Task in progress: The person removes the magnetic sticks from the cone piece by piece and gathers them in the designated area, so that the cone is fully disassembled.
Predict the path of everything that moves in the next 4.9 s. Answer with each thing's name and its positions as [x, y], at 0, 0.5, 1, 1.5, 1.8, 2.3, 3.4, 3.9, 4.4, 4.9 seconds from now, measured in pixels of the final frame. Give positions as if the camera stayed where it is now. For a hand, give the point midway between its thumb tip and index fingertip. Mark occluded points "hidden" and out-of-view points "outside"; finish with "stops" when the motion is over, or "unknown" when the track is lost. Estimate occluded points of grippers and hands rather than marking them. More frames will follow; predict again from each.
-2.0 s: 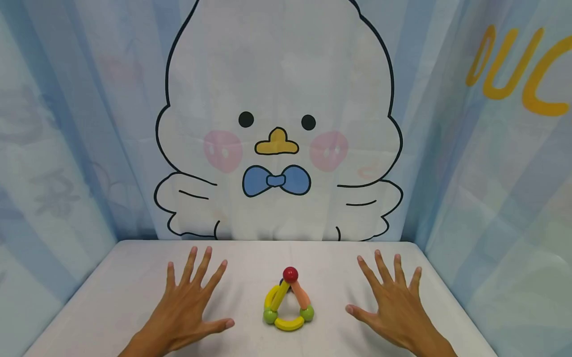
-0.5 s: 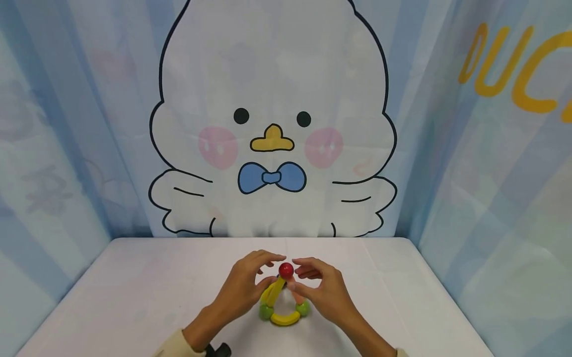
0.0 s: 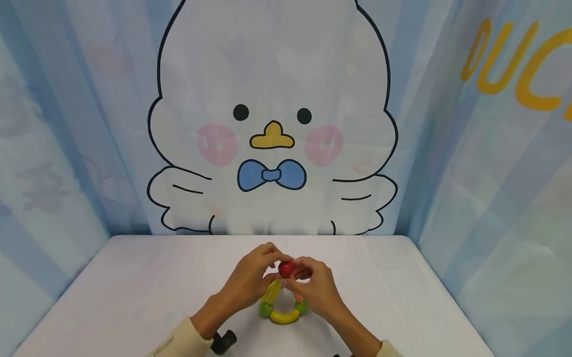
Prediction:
red ball: [286, 269] [286, 269] [276, 264] [256, 261] [243, 262] [214, 265] [198, 271] stops
left hand: [288, 268] [287, 270] [279, 265] [260, 262] [246, 264] [218, 266] [202, 273] [211, 266] [261, 277] [284, 274]

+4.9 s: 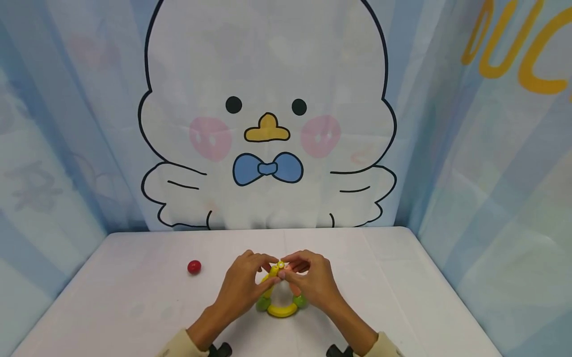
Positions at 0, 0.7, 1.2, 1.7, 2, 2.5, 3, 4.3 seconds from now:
straight yellow stick: [270, 282] [263, 284] [251, 289] [243, 297] [243, 303] [236, 309] stops
straight yellow stick: [281, 265] [280, 267] [280, 267] [280, 268] [280, 268] [280, 268] [280, 267] [283, 282]
left hand: [280, 270] [269, 273] [248, 282] [235, 295] [232, 303] [241, 297] [271, 269] [284, 286]

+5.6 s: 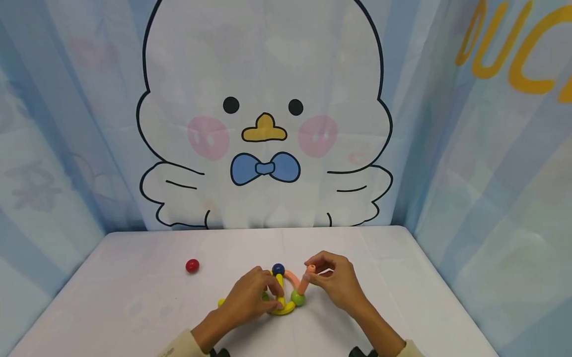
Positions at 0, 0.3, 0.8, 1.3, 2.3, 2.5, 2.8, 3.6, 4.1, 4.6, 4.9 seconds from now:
straight yellow stick: [222, 302] [222, 302] [222, 302] [230, 304] [240, 306] [241, 307] [241, 307] [211, 296] [188, 293] [175, 288] [176, 286]
straight pink stick: [305, 281] [314, 283] [320, 294] [319, 298] stops
left hand: [284, 301] [284, 301] [284, 300] [278, 298] [250, 306] [250, 307] [250, 308] [220, 298] [195, 293] [183, 287] [184, 285]
right hand: [306, 268] [319, 274] [330, 291] [326, 297] [273, 292] [265, 298] [262, 302] stops

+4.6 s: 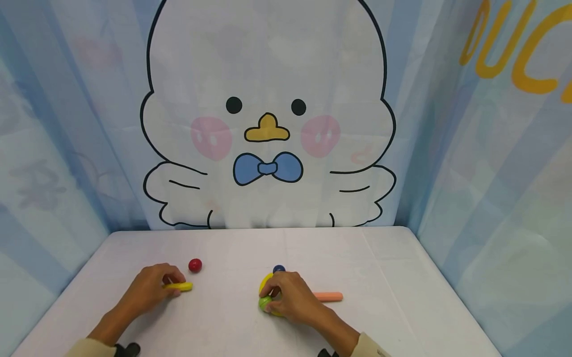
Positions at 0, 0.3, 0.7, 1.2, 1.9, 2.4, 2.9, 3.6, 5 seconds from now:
straight yellow stick: [283, 292] [283, 292] [283, 292] [283, 292] [283, 292] [283, 292] [285, 292] [268, 286] [255, 285]
left hand: [186, 286] [187, 284] [187, 284] [195, 281] [250, 290] [283, 298] [287, 303] [263, 290] [249, 286]
right hand: [265, 302] [265, 302] [265, 302] [266, 294] [279, 265] stops

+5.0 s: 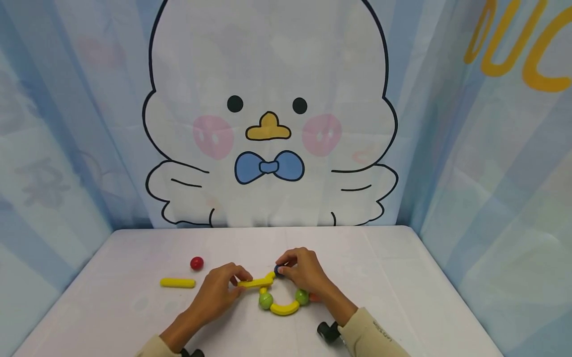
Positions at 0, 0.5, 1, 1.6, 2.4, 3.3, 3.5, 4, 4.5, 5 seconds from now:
straight yellow stick: [256, 284] [233, 290] [207, 296] [178, 302] [171, 303] [162, 310] stops
left hand: [250, 284] [228, 290] [202, 296] [172, 300] [168, 300] [224, 290] [239, 291] [273, 291] [299, 294] [306, 296]
right hand: [279, 266] [279, 266] [279, 266] [279, 266] [279, 267] [292, 268] [299, 272] [310, 283] [318, 293] [319, 300]

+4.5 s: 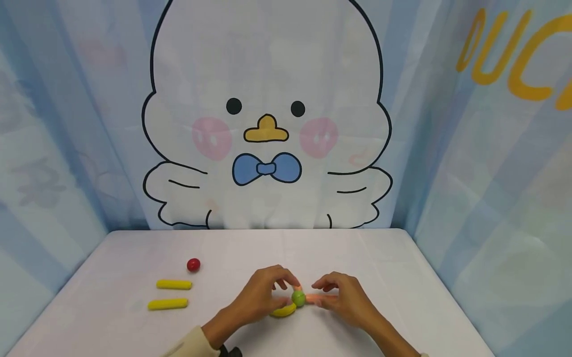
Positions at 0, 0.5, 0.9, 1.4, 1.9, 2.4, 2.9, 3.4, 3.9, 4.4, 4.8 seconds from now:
straight pink stick: [321, 298] [319, 300] [316, 302] [330, 298] [349, 292] [351, 295] stops
left hand: [296, 293] [303, 296] [301, 297] [299, 297] [299, 297] [297, 295] [273, 291] [269, 296] stops
right hand: [314, 293] [316, 300] [313, 304] [327, 299] [347, 291] [344, 290] [317, 289] [291, 298] [281, 310] [281, 311] [283, 300]

